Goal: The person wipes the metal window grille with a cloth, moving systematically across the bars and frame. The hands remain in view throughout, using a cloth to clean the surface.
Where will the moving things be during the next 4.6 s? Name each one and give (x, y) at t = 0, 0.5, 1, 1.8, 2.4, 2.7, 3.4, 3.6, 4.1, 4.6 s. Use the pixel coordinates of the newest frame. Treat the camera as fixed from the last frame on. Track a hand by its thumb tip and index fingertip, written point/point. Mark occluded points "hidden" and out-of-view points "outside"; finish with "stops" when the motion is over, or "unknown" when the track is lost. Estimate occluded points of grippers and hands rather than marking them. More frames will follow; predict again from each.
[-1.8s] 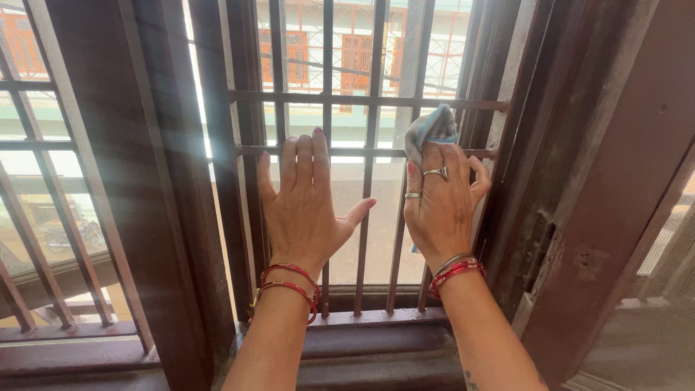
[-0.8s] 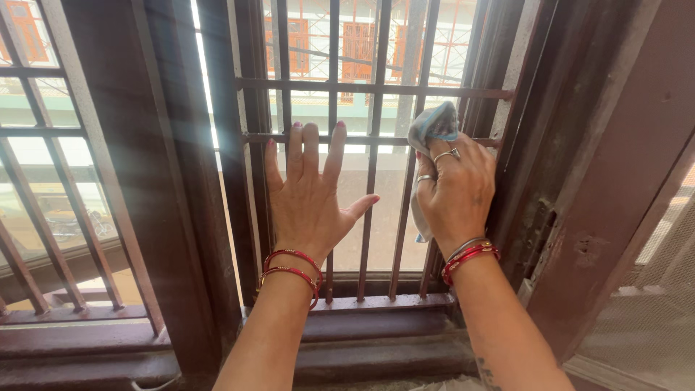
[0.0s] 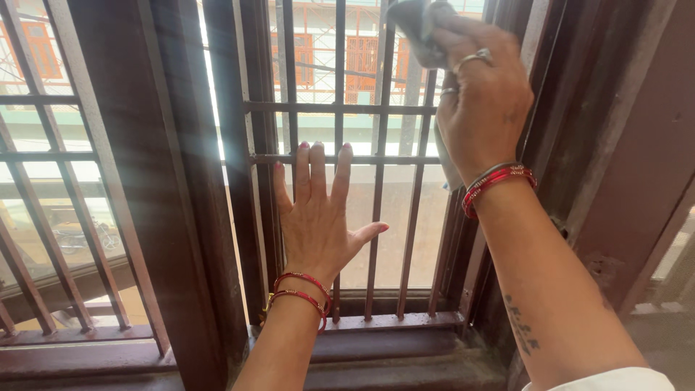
blue-edged checked cleaning cloth: (424, 33) (416, 144) (427, 172) (382, 155) (373, 195) (339, 252) (317, 275) (311, 281) (306, 298) (316, 244)
left hand: (386, 232)/(345, 148) (386, 235)/(345, 150) (376, 251)/(348, 152) (353, 208)/(337, 155) (350, 167)/(331, 157) (345, 172)/(327, 155) (332, 222)/(292, 170) (275, 221)/(238, 193) (303, 199)/(252, 176) (301, 210)/(251, 173)
right hand: (461, 76)/(441, 46) (425, 173)/(423, 134) (448, 214)/(431, 173) (391, 189)/(384, 164) (362, 225)/(368, 221) (332, 284)/(328, 268) (307, 307)/(298, 286) (319, 290)/(320, 279) (307, 329)/(307, 320) (315, 278)/(306, 261)

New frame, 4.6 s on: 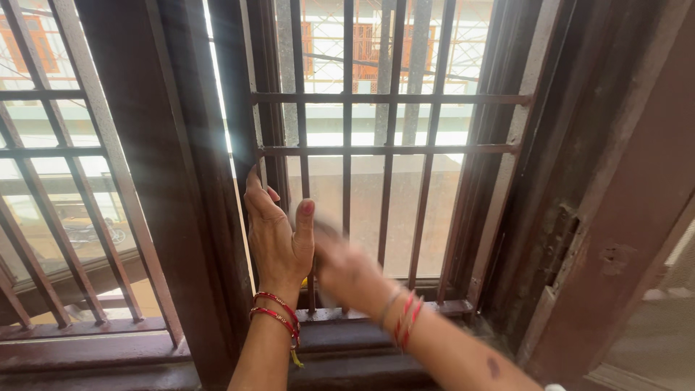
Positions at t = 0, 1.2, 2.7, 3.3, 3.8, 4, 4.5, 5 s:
blue-edged checked cleaning cloth: (325, 237) (379, 222) (408, 300) (446, 297) (448, 258) (443, 294) (318, 197) (277, 219)
left hand: (310, 202)/(256, 166) (322, 203)/(248, 170) (316, 214)/(251, 166) (317, 215)/(254, 168) (324, 219)/(255, 173) (362, 236)/(303, 202) (325, 211)/(309, 167) (284, 239)/(260, 203)
right hand: (325, 271)/(315, 255) (388, 224)/(393, 212) (424, 320)/(418, 306) (450, 306)/(445, 281) (446, 266)/(457, 241) (452, 313)/(440, 283) (495, 199)/(545, 165) (521, 176)/(488, 197)

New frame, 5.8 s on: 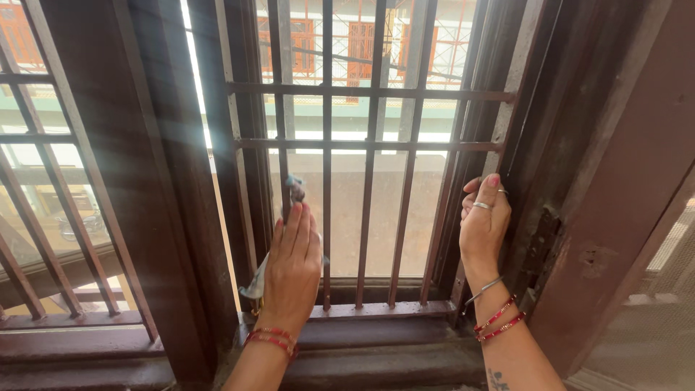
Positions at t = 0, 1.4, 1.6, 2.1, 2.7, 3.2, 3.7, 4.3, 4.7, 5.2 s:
blue-edged checked cleaning cloth: (285, 223) (345, 284) (368, 196) (388, 293) (407, 265) (386, 205) (348, 170) (299, 166) (309, 273) (290, 195)
left hand: (309, 244)/(313, 217) (367, 287)/(373, 267) (397, 215)/(403, 189) (400, 292)/(409, 274) (423, 282)/(436, 260) (410, 212)/(419, 196) (371, 192)/(380, 166) (334, 204)/(335, 178) (328, 288)/(327, 270) (294, 206)/(290, 178)

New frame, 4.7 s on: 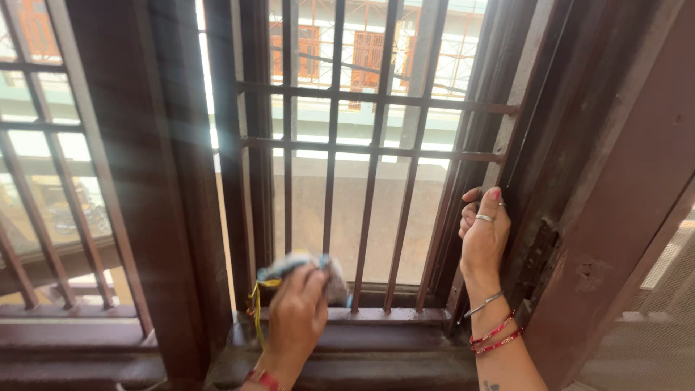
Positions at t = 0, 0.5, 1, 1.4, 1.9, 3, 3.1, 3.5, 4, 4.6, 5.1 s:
blue-edged checked cleaning cloth: (306, 276) (291, 196) (258, 178) (256, 263) (298, 183) (263, 307) (275, 265) (307, 250) (321, 279) (309, 211) (293, 168)
left hand: (324, 291)/(324, 273) (295, 207)/(292, 180) (251, 202)/(254, 168) (250, 278)/(245, 254) (301, 194)/(300, 170) (262, 321)/(262, 290) (274, 285)/(277, 253) (310, 269)/(313, 243) (304, 264)/(309, 251) (300, 190)/(300, 190) (277, 183)/(300, 193)
right hand: (498, 188)/(468, 201) (497, 189)/(467, 201) (496, 189)/(466, 202) (493, 189)/(466, 202) (493, 191)/(468, 203) (489, 189)/(465, 201) (490, 188)/(466, 201) (488, 191)/(466, 202) (336, 291)/(346, 250) (325, 254)/(317, 228) (322, 178)/(310, 145)

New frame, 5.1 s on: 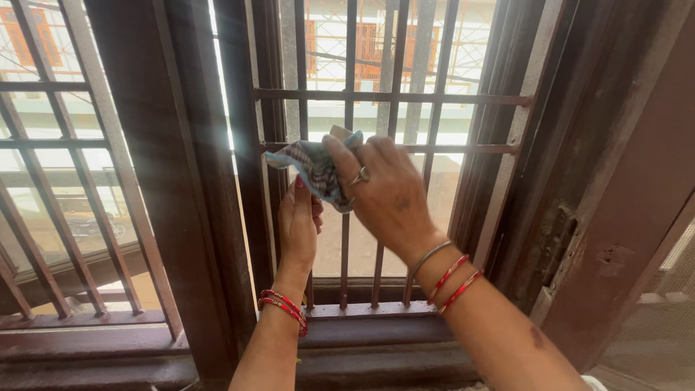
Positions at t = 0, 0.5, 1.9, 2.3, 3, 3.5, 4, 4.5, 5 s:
blue-edged checked cleaning cloth: (318, 168) (331, 216) (365, 201) (366, 281) (394, 284) (439, 229) (494, 167) (466, 222) (430, 285)
left hand: (300, 183)/(320, 192) (303, 210)/(278, 159) (322, 182)/(276, 187) (323, 184)/(276, 186) stops
right hand: (346, 178)/(334, 146) (361, 227)/(335, 199) (373, 210)/(365, 194) (376, 292)/(365, 281) (403, 293)/(395, 281) (447, 248)/(439, 222) (508, 189)/(512, 159) (486, 254)/(489, 220) (442, 294)/(435, 275)

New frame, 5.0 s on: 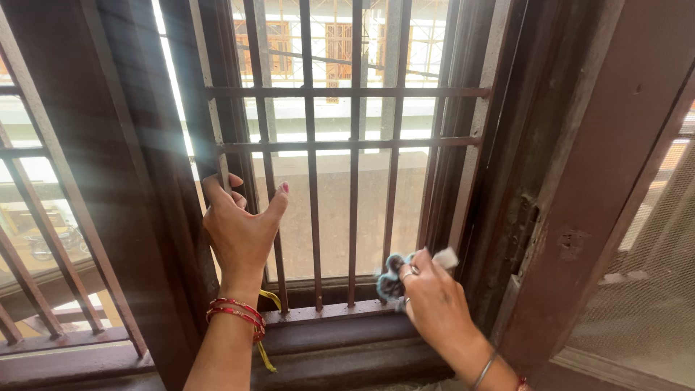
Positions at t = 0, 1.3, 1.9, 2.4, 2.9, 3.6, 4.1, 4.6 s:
blue-edged checked cleaning cloth: (402, 278) (336, 200) (304, 119) (255, 175) (247, 207) (224, 175) (246, 215) (237, 79)
left hand: (284, 187)/(238, 187) (283, 189)/(236, 188) (236, 181)/(238, 186) (220, 190)/(235, 182) (239, 206)/(239, 188) (221, 172)/(205, 131) (246, 231)/(226, 195) (242, 101)/(197, 48)
right hand: (414, 286)/(406, 268) (346, 221)/(330, 195) (311, 129)/(277, 97) (292, 177)/(267, 162) (272, 261)/(264, 248) (404, 169)/(414, 127) (413, 130)/(446, 117) (415, 138)/(442, 132)

